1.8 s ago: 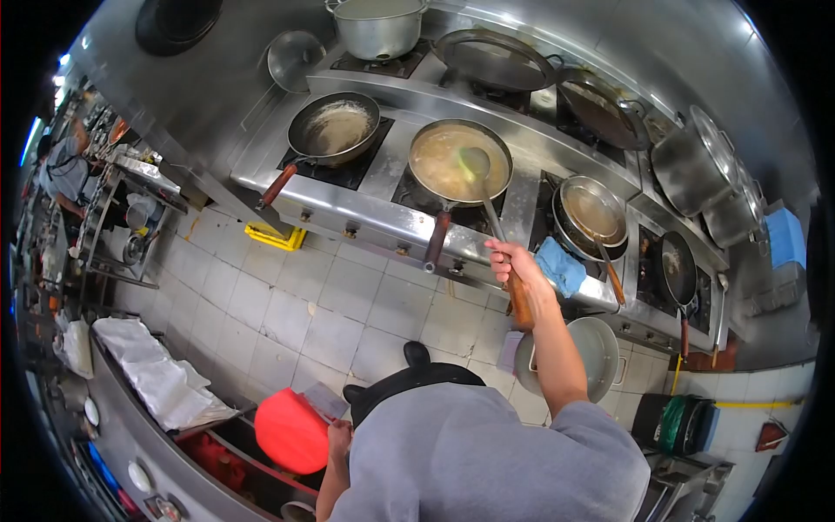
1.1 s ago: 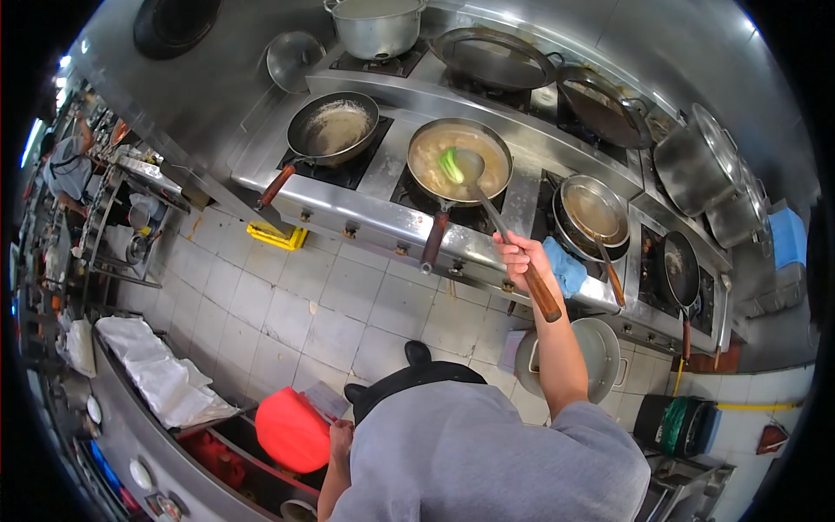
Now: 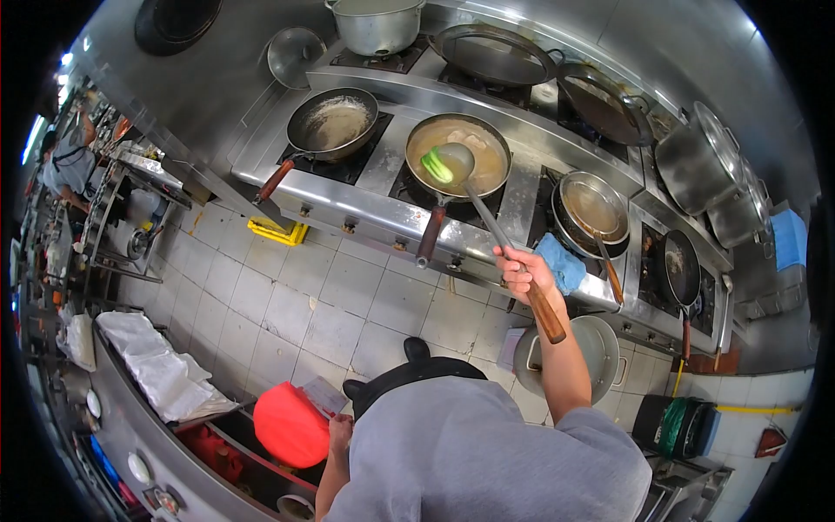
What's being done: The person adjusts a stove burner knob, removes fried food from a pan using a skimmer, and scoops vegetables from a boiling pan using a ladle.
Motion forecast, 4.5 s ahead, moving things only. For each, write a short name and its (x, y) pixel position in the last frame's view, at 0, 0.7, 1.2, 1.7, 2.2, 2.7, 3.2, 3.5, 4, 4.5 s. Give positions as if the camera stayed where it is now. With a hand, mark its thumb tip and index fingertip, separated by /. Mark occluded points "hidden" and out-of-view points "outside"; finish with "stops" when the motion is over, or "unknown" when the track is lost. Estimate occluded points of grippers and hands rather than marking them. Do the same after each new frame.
long metal ladle with wooden handle: (501, 238) (487, 250) (487, 256) (483, 252) (504, 311) (555, 485) outside outside outside outside
green bok choy: (436, 166) (435, 182) (437, 183) (434, 165) (496, 189) (610, 402) (659, 514) outside outside (678, 506)
left hand: (348, 420)/(351, 418) (352, 415)/(356, 414) (351, 397)/(355, 397) (335, 387)/(336, 390) (328, 385)/(326, 388) (394, 384)/(392, 383) (526, 433)/(524, 436) (556, 457)/(554, 454) (598, 475)/(599, 471) (575, 469)/(571, 465)
right hand: (514, 248)/(501, 252) (496, 285)/(495, 284) (493, 293)/(495, 289) (492, 276)/(481, 274) (506, 345)/(496, 343) (532, 509)/(529, 505) outside outside outside outside

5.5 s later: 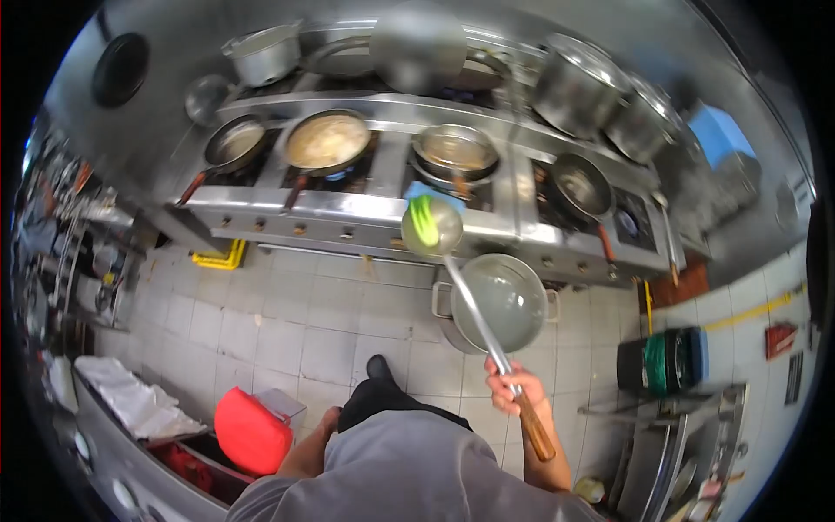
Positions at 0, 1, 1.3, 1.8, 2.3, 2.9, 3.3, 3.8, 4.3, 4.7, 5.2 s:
long metal ladle with wooden handle: (478, 321) (377, 173) (392, 178) (385, 182) hidden hidden hidden hidden hidden hidden hidden
green bok choy: (423, 219) (318, 149) (318, 149) (318, 149) hidden hidden hidden hidden hidden hidden hidden
left hand: (347, 413)/(343, 415) (395, 466)/(399, 468) (425, 459)/(428, 459) (468, 456)/(469, 454) (531, 460)/(529, 459) (546, 417)/(545, 416) (585, 471)/(583, 469) (605, 505)/(603, 504) outside outside outside
right hand: (506, 379)/(495, 372) (365, 194)/(372, 189) (377, 199)/(389, 185) (362, 205)/(365, 191) (452, 462)/(440, 445) (538, 500)/(524, 504) (581, 517)/(578, 516) outside outside outside outside

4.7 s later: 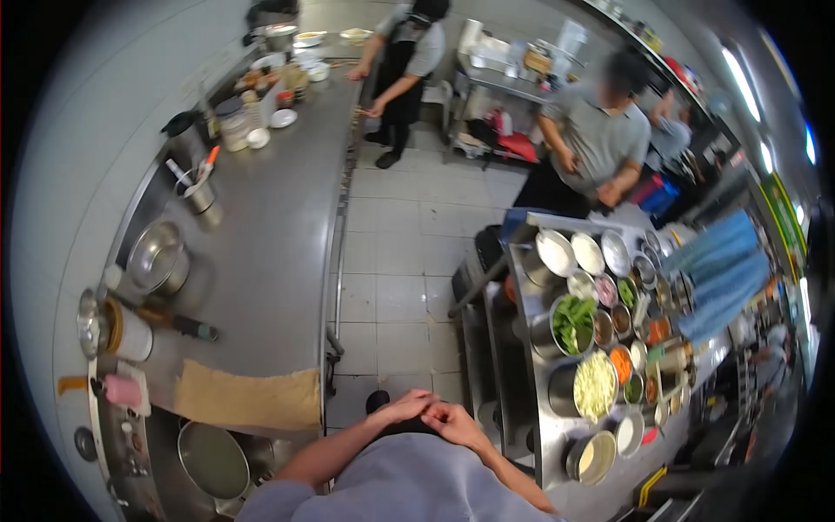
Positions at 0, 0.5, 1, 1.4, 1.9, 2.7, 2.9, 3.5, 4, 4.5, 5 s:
left hand: (437, 400)/(434, 406) (408, 380)/(402, 389) (411, 342)/(417, 356) (391, 379)/(399, 380) (351, 471)/(347, 461) outside outside outside outside outside outside
right hand: (427, 419)/(433, 423) (382, 392)/(391, 392) (399, 363)/(407, 362) (386, 407)/(391, 402) (341, 504)/(340, 495) outside outside outside outside outside outside

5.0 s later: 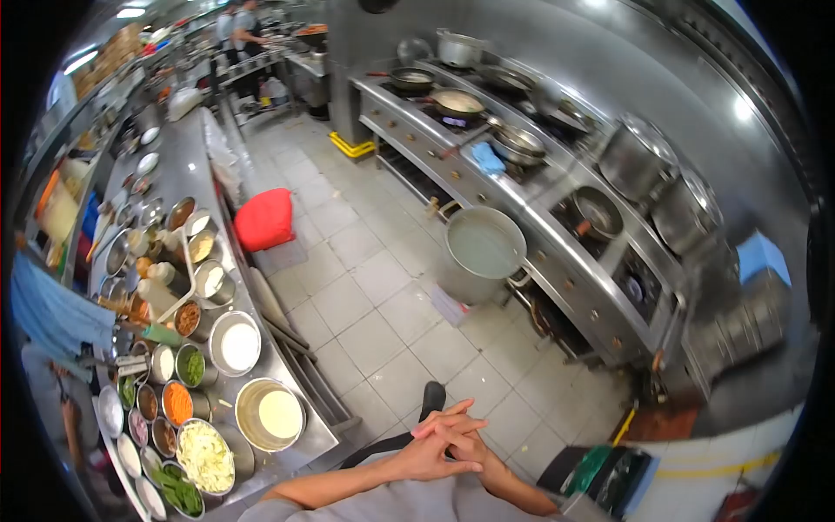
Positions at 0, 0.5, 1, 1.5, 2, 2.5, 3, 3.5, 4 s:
long metal ladle with wooden handle: (470, 140) (470, 140) (470, 140) (470, 140) (470, 140) (470, 140) (470, 140) (470, 140) (445, 116)
left hand: (477, 474)/(487, 426) (521, 351)/(511, 313) (466, 286)/(457, 248) (379, 220)/(381, 184) (333, 201)/(335, 176) (337, 170)/(340, 145) (372, 149)/(374, 133) (359, 135)/(356, 134) (333, 116)/(337, 116)
right hand: (442, 433)/(420, 427) (479, 334)/(460, 346) (431, 255)/(415, 268) (357, 206)/(350, 218) (315, 198)/(309, 210) (323, 163)/(316, 173) (368, 127)/(357, 134) (443, 145)/(454, 141) (423, 106)/(424, 109)

